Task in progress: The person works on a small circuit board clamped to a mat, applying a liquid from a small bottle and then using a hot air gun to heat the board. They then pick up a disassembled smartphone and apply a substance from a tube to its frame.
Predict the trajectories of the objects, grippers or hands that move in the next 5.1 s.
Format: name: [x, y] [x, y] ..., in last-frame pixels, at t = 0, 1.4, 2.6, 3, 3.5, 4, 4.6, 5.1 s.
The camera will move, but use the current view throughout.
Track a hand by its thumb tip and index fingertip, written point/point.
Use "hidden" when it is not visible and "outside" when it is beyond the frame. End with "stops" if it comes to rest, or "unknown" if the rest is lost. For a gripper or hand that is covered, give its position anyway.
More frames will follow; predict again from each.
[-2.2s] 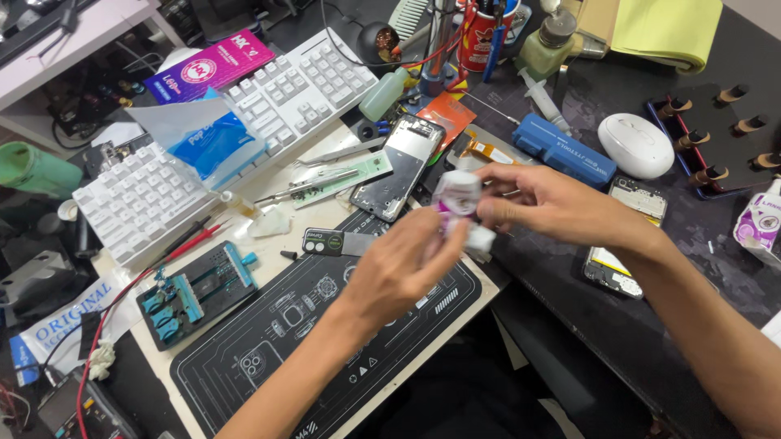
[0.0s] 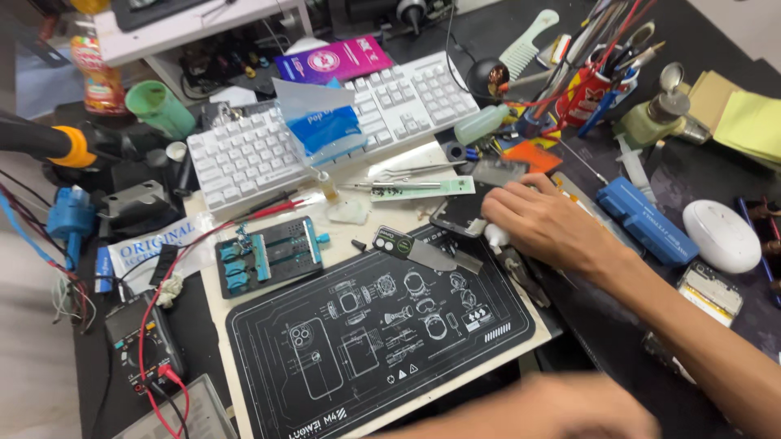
white and purple glue tube: [497, 235] [524, 193] [465, 205] stops
disassembled smartphone frame: [470, 205] [398, 253] [375, 234] [363, 233] [389, 250] [379, 253] [367, 294] [353, 322]
right hand: [506, 227]/[496, 217] [492, 220]/[508, 188] [406, 329]/[372, 268] [451, 314]/[453, 299] [467, 327]/[457, 305] [485, 332]/[462, 303] [511, 331]/[470, 299] [490, 212]/[480, 186]

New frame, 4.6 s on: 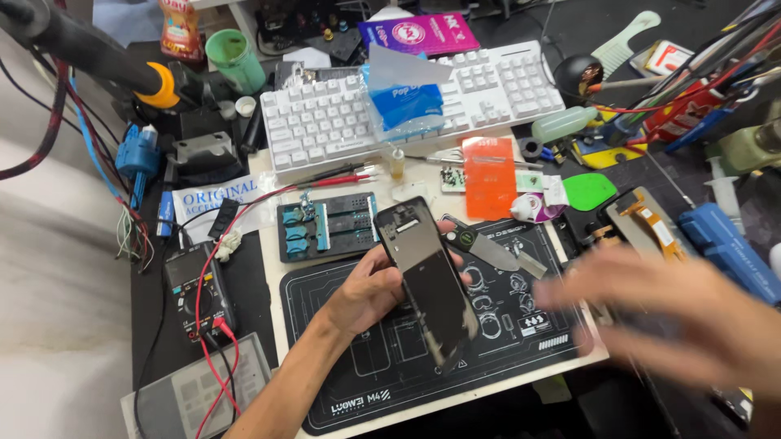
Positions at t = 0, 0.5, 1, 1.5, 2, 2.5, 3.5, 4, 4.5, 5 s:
white and purple glue tube: [537, 206] [537, 206] [537, 206] [539, 207] [570, 178] [456, 250] [413, 272] [410, 289] stops
disassembled smartphone frame: [427, 283] [410, 308] [403, 294] [436, 312] [433, 320] [423, 326] stops
left hand: [400, 279]/[447, 228] [373, 262]/[454, 267] [367, 240]/[446, 255] [441, 272]/[461, 286] [456, 289]/[447, 268] [457, 271]/[458, 251] [421, 275]/[433, 268] [415, 288]/[443, 299] stops
right hand: [593, 349]/[549, 308] [562, 218]/[554, 189] [567, 222]/[549, 188] [564, 216]/[546, 197] [621, 204]/[614, 186] [490, 280]/[482, 257] [448, 263]/[441, 252] [450, 258]/[448, 256] [449, 260]/[448, 251] [460, 246]/[463, 245]

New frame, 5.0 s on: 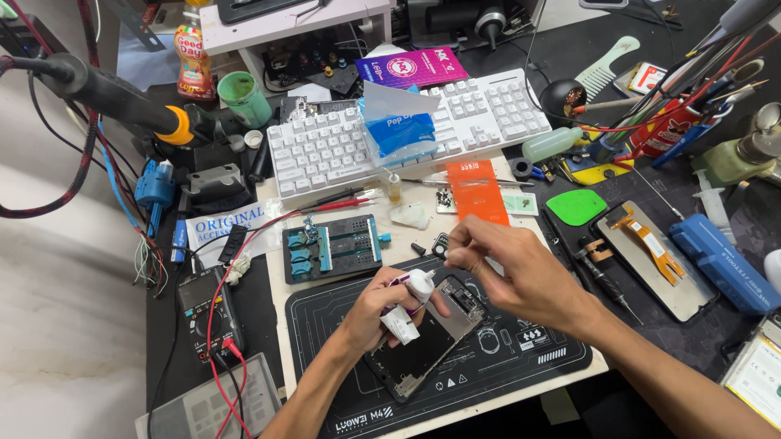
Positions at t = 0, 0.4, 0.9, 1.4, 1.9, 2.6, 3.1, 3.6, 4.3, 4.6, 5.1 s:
left hand: [409, 301]/[442, 312] [408, 296]/[436, 302] [413, 298]/[440, 306] [419, 303]/[443, 315] [415, 305]/[437, 314] [416, 303]/[430, 313] [414, 301]/[431, 309] [409, 299]/[426, 305] [408, 305]/[420, 317] [405, 296]/[420, 304] [408, 291]/[422, 307]
right hand: [453, 257]/[456, 257] [446, 277]/[448, 258] [445, 279]/[448, 264] [451, 286]/[453, 267] [458, 283]/[462, 277] [448, 281]/[448, 274] [458, 289]/[455, 280] [451, 287]/[454, 279] [451, 287]/[468, 277] [450, 265]/[463, 258] [450, 260]/[465, 256]

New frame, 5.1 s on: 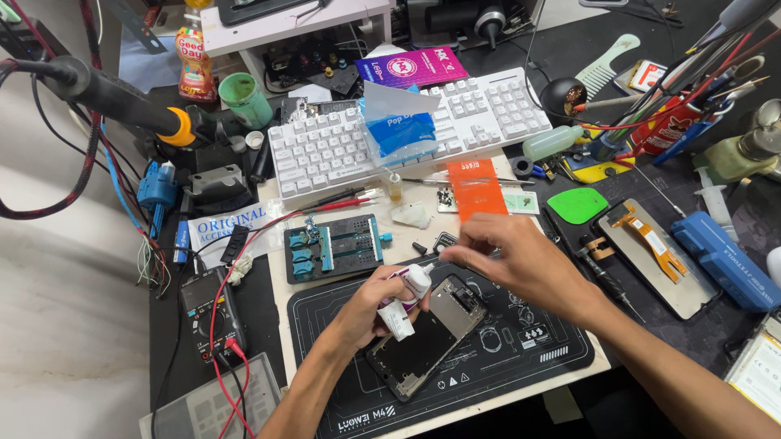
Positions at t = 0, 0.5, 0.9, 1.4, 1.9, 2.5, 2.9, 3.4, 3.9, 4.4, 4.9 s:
white and purple glue tube: [403, 296] [404, 293] [406, 284] [397, 243] [418, 258] [422, 262] [408, 256] [410, 252] [407, 239] [410, 249] [420, 265]
left hand: [407, 290]/[421, 306] [401, 262]/[426, 302] [400, 257]/[425, 291] [373, 236]/[415, 221] [411, 256]/[429, 233] [422, 268]/[432, 268] [415, 261]/[422, 267] [417, 262]/[425, 270] [393, 243]/[415, 263] [396, 246]/[418, 251] [412, 257]/[413, 263]
right hand: [449, 259]/[464, 255] [441, 270]/[446, 267] [449, 250]/[451, 253] [425, 298]/[416, 265] [429, 277]/[424, 257] [434, 275]/[428, 263] [433, 271]/[428, 271] [432, 266]/[438, 272] [430, 262]/[425, 250] [428, 271]/[426, 248] [431, 281]/[424, 277]

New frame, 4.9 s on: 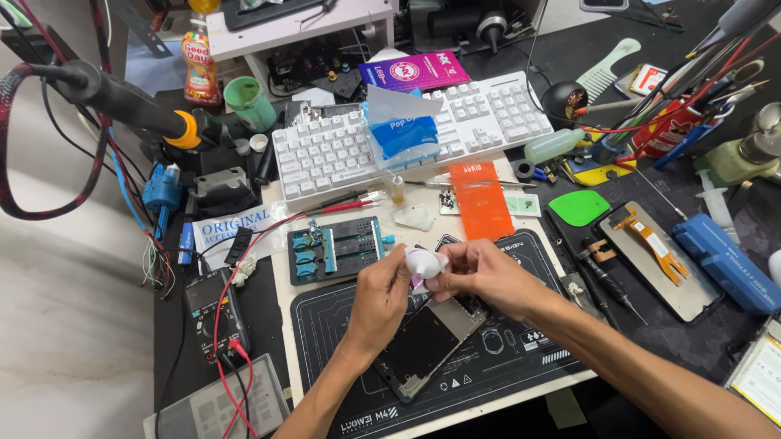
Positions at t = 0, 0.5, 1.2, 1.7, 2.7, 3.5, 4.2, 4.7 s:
white and purple glue tube: [422, 266] [427, 280] [432, 258] [433, 261] [425, 269] [428, 265] [402, 251] [407, 247]
left hand: [414, 258]/[415, 264] [419, 263]/[415, 268] [421, 266]/[422, 268] [422, 264]/[431, 270] [424, 264]/[438, 263] [424, 263]/[433, 260] [405, 248]/[417, 257] [408, 252]/[421, 267]
right hand: [432, 282]/[426, 278] [438, 274]/[433, 272] [435, 260]/[435, 270] [445, 258]/[440, 263] [438, 270]/[433, 271] [441, 265]/[438, 267] [434, 269]/[427, 242] [430, 293]/[418, 274]

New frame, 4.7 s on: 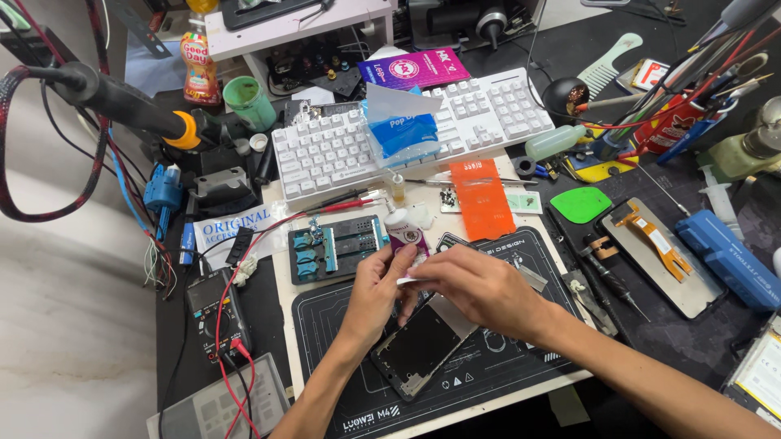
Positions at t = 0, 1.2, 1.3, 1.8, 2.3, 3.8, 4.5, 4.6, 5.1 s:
white and purple glue tube: [408, 245] [411, 247] [409, 243] [415, 247] [417, 253] [418, 249] [429, 244] [436, 242] [506, 244]
left hand: [409, 250]/[421, 265] [413, 256]/[425, 265] [410, 255]/[425, 262] [430, 268]/[424, 239] [412, 254]/[427, 254] [426, 270]/[418, 227] [428, 267]/[416, 216] [434, 272]/[414, 212] [459, 333]/[432, 271]
right hand: [430, 291]/[418, 272] [433, 272]/[430, 256] [433, 280]/[423, 257] [439, 258]/[434, 250] [433, 276]/[427, 248] [442, 264]/[432, 248] [437, 263]/[425, 237] [445, 258]/[434, 232] [504, 267]/[499, 233]

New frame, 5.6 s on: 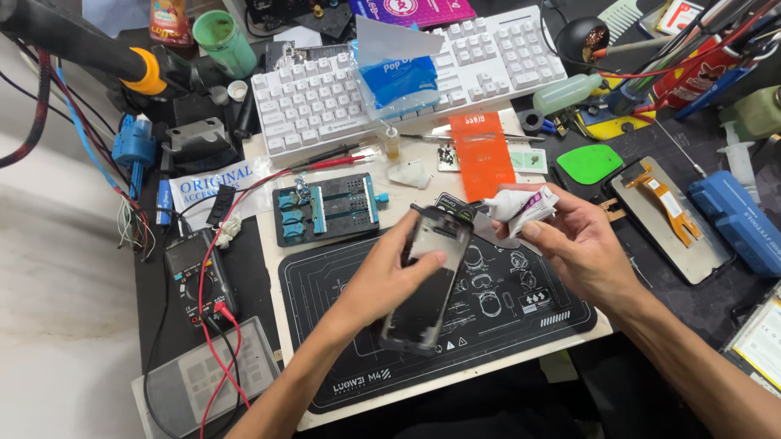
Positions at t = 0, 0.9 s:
white and purple glue tube: [522, 207] [474, 235]
disassembled smartphone frame: [427, 280] [464, 301]
left hand: [444, 255]/[443, 229] [418, 240]/[473, 249]
right hand: [528, 229]/[509, 190] [472, 262]/[472, 215]

